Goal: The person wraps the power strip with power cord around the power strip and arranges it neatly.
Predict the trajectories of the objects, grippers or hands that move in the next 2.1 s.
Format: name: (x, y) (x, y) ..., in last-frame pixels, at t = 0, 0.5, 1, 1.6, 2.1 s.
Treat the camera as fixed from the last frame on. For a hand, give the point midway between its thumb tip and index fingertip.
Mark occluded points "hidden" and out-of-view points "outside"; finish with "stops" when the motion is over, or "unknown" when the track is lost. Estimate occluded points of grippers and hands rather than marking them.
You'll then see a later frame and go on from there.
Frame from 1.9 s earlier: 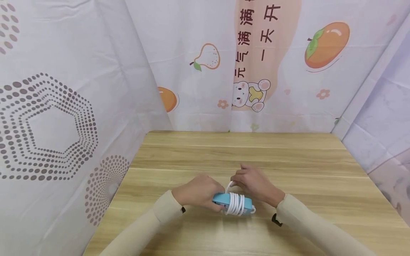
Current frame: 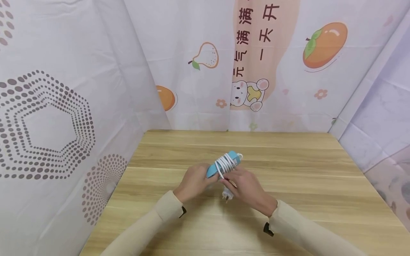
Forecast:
blue power strip with white cord: (222, 166) (224, 166) (225, 169) (226, 174) (228, 167)
right hand: (221, 184) (223, 186) (226, 189) (227, 190) (225, 183)

